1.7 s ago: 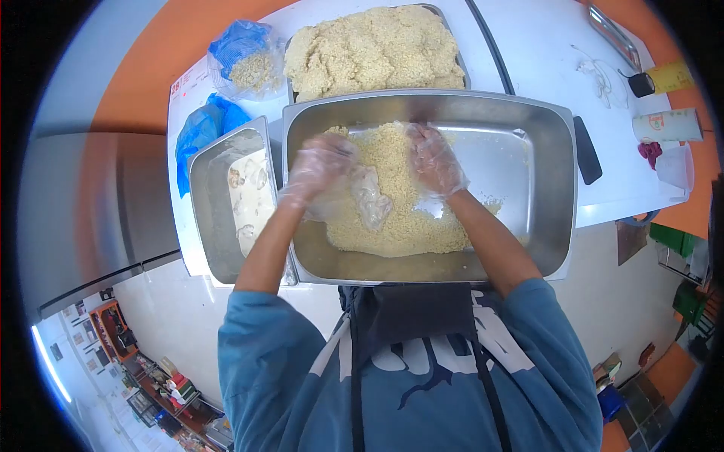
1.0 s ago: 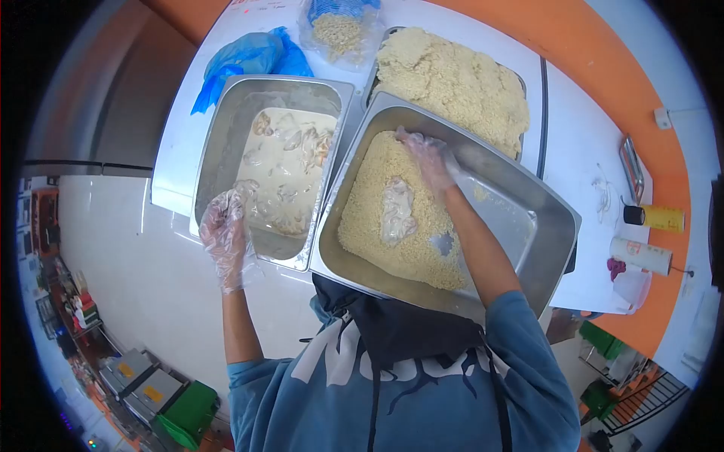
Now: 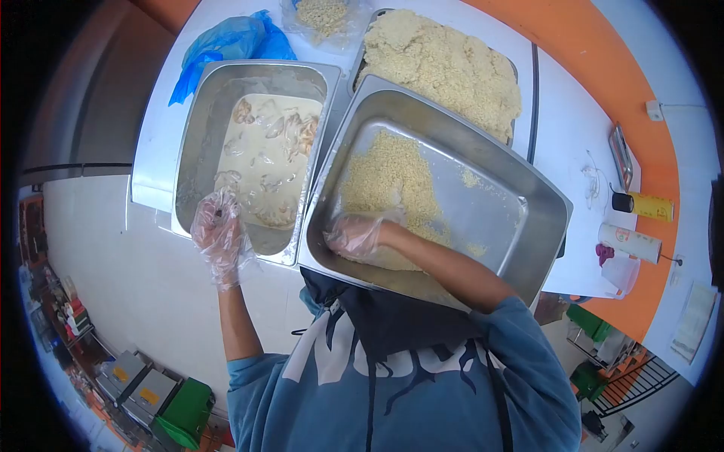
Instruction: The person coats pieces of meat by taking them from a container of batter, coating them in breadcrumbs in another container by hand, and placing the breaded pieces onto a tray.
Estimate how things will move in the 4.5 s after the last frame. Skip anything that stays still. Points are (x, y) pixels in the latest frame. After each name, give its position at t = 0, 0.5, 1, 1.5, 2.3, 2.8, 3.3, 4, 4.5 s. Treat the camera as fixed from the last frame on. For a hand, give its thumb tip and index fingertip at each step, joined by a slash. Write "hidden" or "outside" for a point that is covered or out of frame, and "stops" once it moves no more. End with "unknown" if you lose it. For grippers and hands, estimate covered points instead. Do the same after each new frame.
right hand: (332, 255)/(334, 246) (441, 198)/(437, 183) (427, 242)/(416, 227) (368, 256)/(364, 256) (377, 200)/(359, 202) (366, 198)/(378, 160) (375, 181)/(388, 146) (422, 198)/(419, 170) (413, 248)/(405, 242)

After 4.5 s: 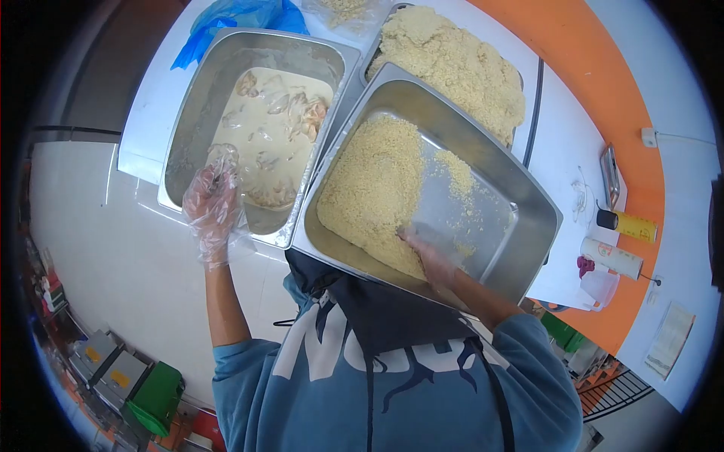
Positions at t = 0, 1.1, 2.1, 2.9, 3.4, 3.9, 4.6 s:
right hand: (407, 241)/(398, 235) (375, 177)/(374, 179) (386, 161)/(381, 155) (377, 259)/(392, 248) (390, 179)/(395, 171) (382, 160)/(384, 159) (387, 228)/(382, 228)

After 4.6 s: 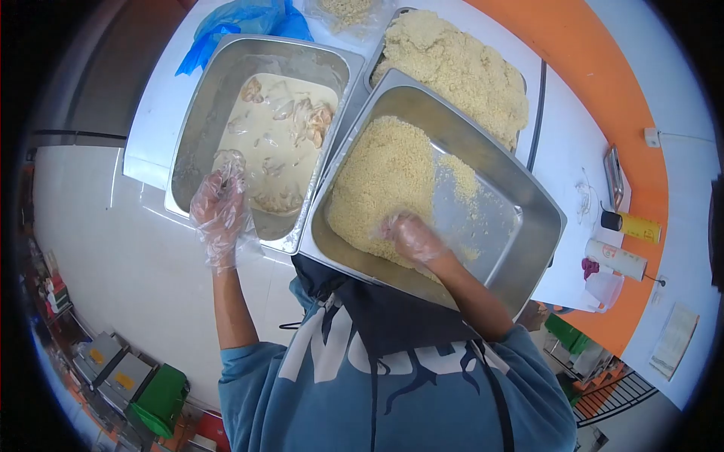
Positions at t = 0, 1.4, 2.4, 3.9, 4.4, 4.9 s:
right hand: (393, 233)/(388, 233) (405, 216)/(398, 172) (357, 198)/(344, 194) (341, 209)/(346, 185) (366, 222)/(365, 203) (394, 168)/(393, 170)

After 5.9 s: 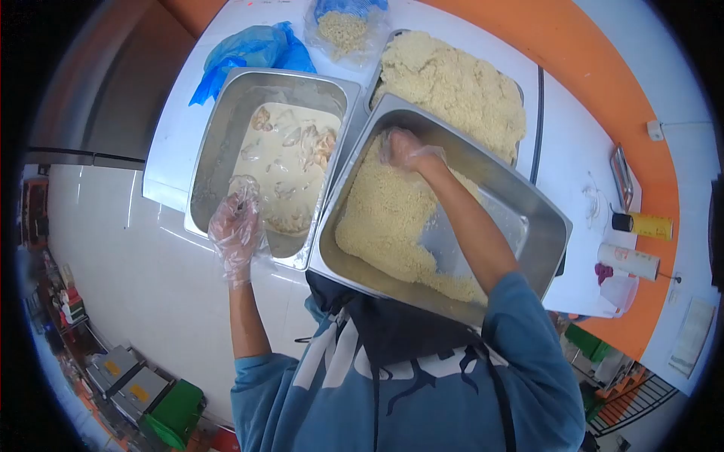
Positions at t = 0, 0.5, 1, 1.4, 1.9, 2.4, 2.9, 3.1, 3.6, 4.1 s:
battered chicken piece: hidden hidden hidden hidden (415, 190) (420, 182) (441, 195) (454, 182) (479, 59) (448, 54)
left hand: (251, 205)/(245, 198) (251, 203)/(245, 200) (250, 202)/(246, 199) (252, 204)/(246, 200) (252, 204)/(245, 200) (251, 204)/(245, 202) (252, 205)/(247, 201) (255, 205)/(247, 205) (253, 207)/(247, 211) (257, 215)/(247, 213)
right hand: (385, 151)/(389, 147) (392, 171)/(390, 160) (397, 202)/(396, 176) (411, 194)/(396, 190) (420, 195)/(412, 179) (426, 187)/(421, 187) (458, 202)/(451, 193) (475, 190)/(467, 170) (494, 64)/(487, 41) (450, 42)/(443, 29)

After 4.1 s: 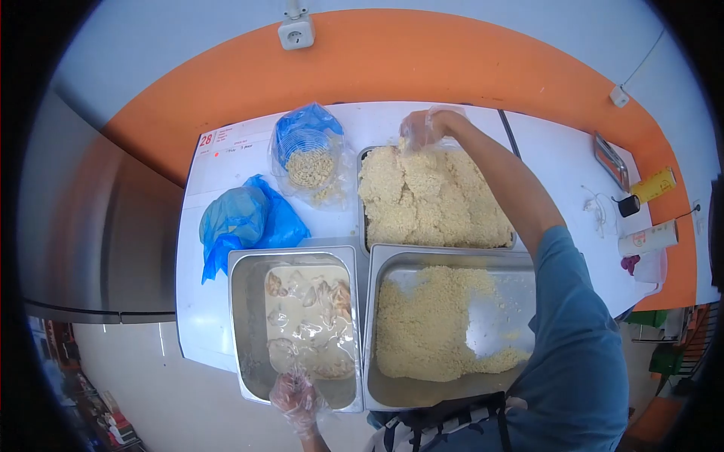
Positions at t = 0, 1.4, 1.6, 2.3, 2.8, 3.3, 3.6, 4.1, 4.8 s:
left hand: (307, 381)/(298, 382) (286, 370)/(279, 367) (274, 363)/(273, 354) (282, 361)/(280, 355) (272, 339)/(269, 335) (278, 326)/(280, 325) (266, 330)/(264, 326) (274, 345)/(272, 340) (283, 351)/(283, 343)
right hand: (413, 148)/(401, 133) (394, 184)/(391, 168) (430, 230)/(421, 211) (402, 259)/(397, 247) (456, 325)/(460, 303) (488, 356)/(493, 344) (487, 356)/(492, 346) (485, 357)/(488, 349) (490, 356)/(493, 343)

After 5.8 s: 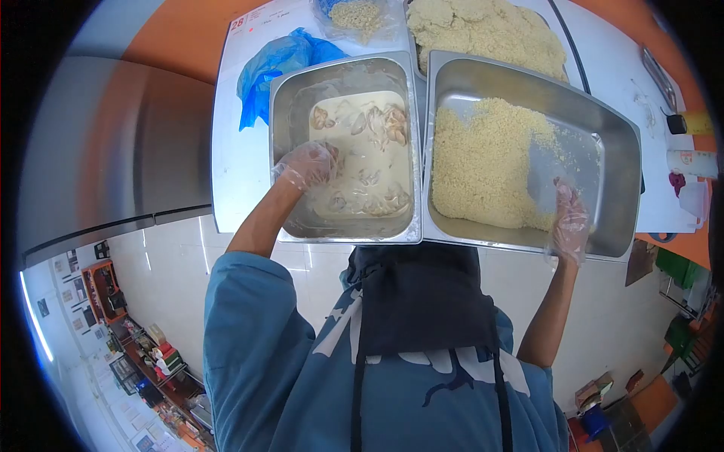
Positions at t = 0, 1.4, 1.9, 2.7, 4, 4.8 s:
battered chicken piece: (333, 172) (326, 173) (321, 172) (321, 153) (335, 148) (340, 155)
left hand: (328, 155)/(329, 161) (300, 136)/(303, 129) (319, 149)/(317, 152) (294, 125)/(297, 116) (331, 126)/(331, 118) (335, 128)/(329, 141)

